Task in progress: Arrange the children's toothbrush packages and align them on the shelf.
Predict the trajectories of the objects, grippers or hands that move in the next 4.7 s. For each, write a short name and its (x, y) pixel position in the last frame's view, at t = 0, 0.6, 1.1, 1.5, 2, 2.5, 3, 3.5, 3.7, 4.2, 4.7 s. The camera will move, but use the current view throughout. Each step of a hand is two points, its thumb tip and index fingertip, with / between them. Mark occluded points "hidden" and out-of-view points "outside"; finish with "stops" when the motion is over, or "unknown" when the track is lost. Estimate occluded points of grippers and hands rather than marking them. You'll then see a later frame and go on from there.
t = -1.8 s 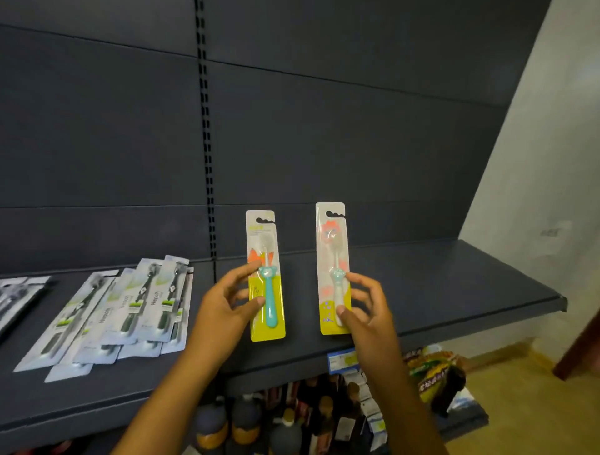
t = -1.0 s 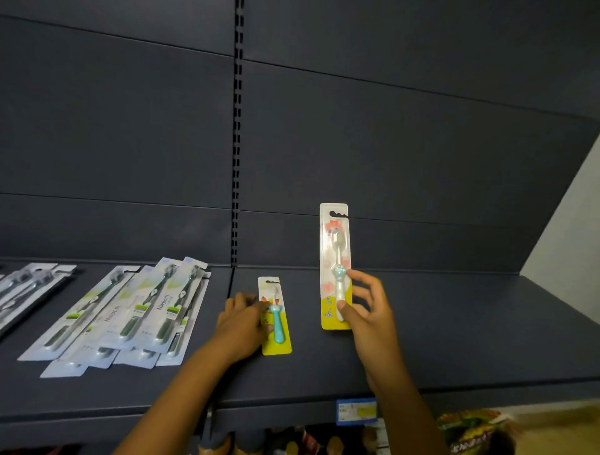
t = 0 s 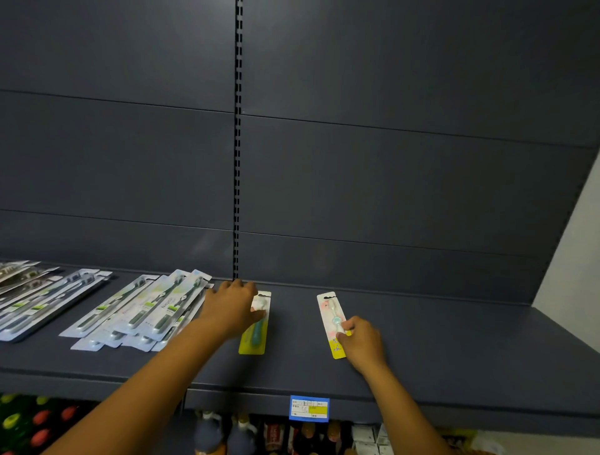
left hand: (265, 310)/(255, 288) (170, 312)/(164, 290) outside outside outside outside outside outside outside outside outside
right hand: (340, 332)/(343, 329) (244, 326)/(254, 305) outside outside outside outside outside outside outside outside outside

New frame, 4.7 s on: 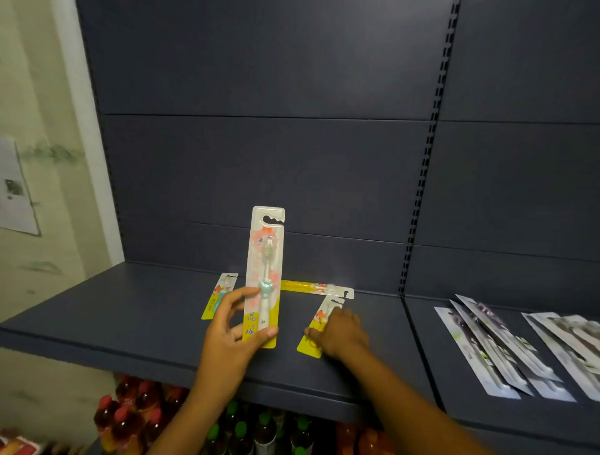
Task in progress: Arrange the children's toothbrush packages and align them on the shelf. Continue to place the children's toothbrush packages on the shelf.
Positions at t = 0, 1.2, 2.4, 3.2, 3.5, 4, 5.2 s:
white toothbrush in pink package: (263, 277) outside outside outside outside outside outside
yellow toothbrush in fox package: (321, 326) outside outside outside outside outside outside
left hand: (277, 331)/(258, 293) outside outside outside outside outside outside
right hand: (307, 327)/(335, 310) outside outside outside outside outside outside

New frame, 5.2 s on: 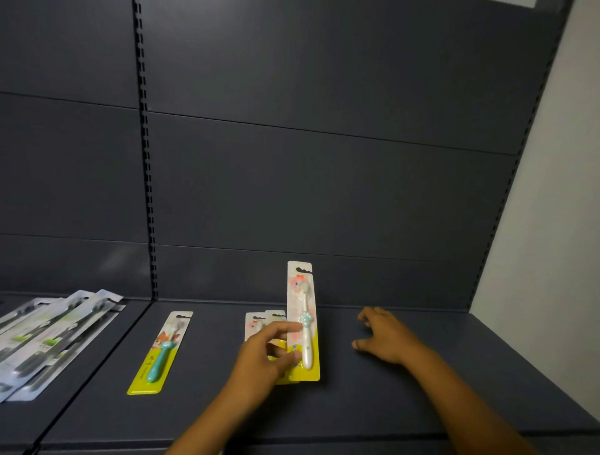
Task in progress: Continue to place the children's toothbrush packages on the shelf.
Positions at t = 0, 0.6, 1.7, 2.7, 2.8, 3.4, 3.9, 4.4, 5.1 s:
white toothbrush in pink package: (303, 321) (349, 342) stops
left hand: (300, 354)/(301, 328) (353, 360)/(351, 342) (186, 343)/(171, 317) unknown
right hand: (351, 340)/(358, 315) (379, 329)/(379, 306) (275, 347)/(277, 319) outside outside outside outside outside outside

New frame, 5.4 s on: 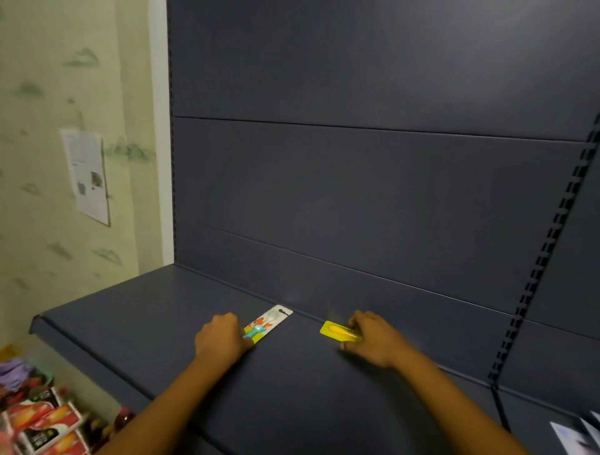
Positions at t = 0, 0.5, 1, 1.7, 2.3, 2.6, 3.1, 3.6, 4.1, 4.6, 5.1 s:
teal toothbrush in fox package: (262, 326) (263, 310) (268, 294) (289, 298) (275, 304) (286, 300) (446, 322) outside hidden hidden hidden
yellow toothbrush in fox package: (352, 337) (350, 336) (371, 344) (347, 381) (342, 367) (346, 361) (521, 347) outside hidden hidden hidden
left hand: (249, 338)/(236, 335) (257, 335)/(252, 315) (260, 334)/(255, 309) (284, 336)/(278, 312) (275, 343)/(269, 318) (288, 340)/(283, 315) (480, 394)/(457, 350) outside unknown
right hand: (340, 344)/(350, 328) (343, 342)/(351, 330) (333, 347)/(341, 337) (323, 374)/(337, 378) (336, 373)/(354, 366) (360, 368)/(371, 365) (583, 420)/(587, 383) unknown

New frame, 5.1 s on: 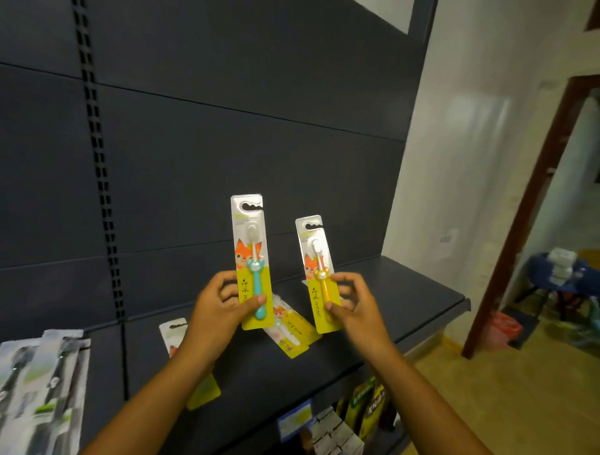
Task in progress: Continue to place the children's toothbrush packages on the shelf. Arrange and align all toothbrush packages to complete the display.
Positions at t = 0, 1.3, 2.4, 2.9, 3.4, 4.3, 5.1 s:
teal toothbrush in fox package: (252, 262) (256, 295) (240, 346) (241, 349) (250, 339) stops
yellow toothbrush in fox package: (319, 274) (293, 312) (297, 309) (296, 307) (301, 308) (306, 308) (306, 308)
left hand: (263, 298)/(251, 276) (274, 328)/(253, 313) (255, 350)/(227, 336) (253, 350)/(227, 352) (269, 360)/(239, 332) (270, 345)/(249, 320) (254, 328)/(229, 310)
right hand: (327, 303)/(331, 279) (303, 318)/(302, 312) (299, 318)/(311, 317) (299, 318)/(305, 309) (301, 312)/(302, 299) (339, 295)/(341, 286) (343, 294)/(346, 296)

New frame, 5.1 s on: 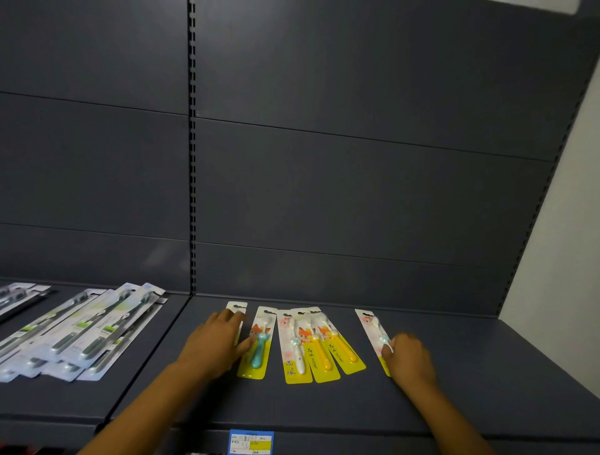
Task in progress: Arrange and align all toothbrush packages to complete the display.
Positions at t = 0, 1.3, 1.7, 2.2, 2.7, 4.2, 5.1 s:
teal toothbrush in fox package: (232, 328) (232, 328) (211, 328) (206, 331) (201, 327) (199, 317) (196, 323)
white toothbrush in pink package: (293, 345) (293, 345) (293, 345) (292, 344) (287, 341) (272, 327) (273, 328)
white toothbrush in pink package: (378, 341) (280, 343) (280, 343) (265, 345) (264, 341) (247, 324) (245, 325)
yellow toothbrush in fox package: (315, 344) (303, 342) (324, 341) (326, 337) (319, 340) (290, 325) (292, 326)
teal toothbrush in fox package: (259, 341) (256, 340) (239, 336) (235, 333) (233, 332) (225, 320) (222, 323)
yellow toothbrush in fox package: (336, 341) (335, 341) (339, 335) (348, 340) (337, 333) (311, 323) (313, 324)
left hand: (256, 334)/(246, 310) (261, 362)/(269, 331) (245, 358)/(246, 332) (268, 364)/(275, 336) (245, 351)/(248, 320) (241, 344)/(240, 317) (239, 345)/(244, 322)
right hand: (387, 343)/(394, 348) (286, 336)/(295, 321) (322, 346)/(325, 325) (296, 348)/(297, 330) (308, 339)/(313, 317) (272, 328)/(287, 312) (277, 331)/(289, 313)

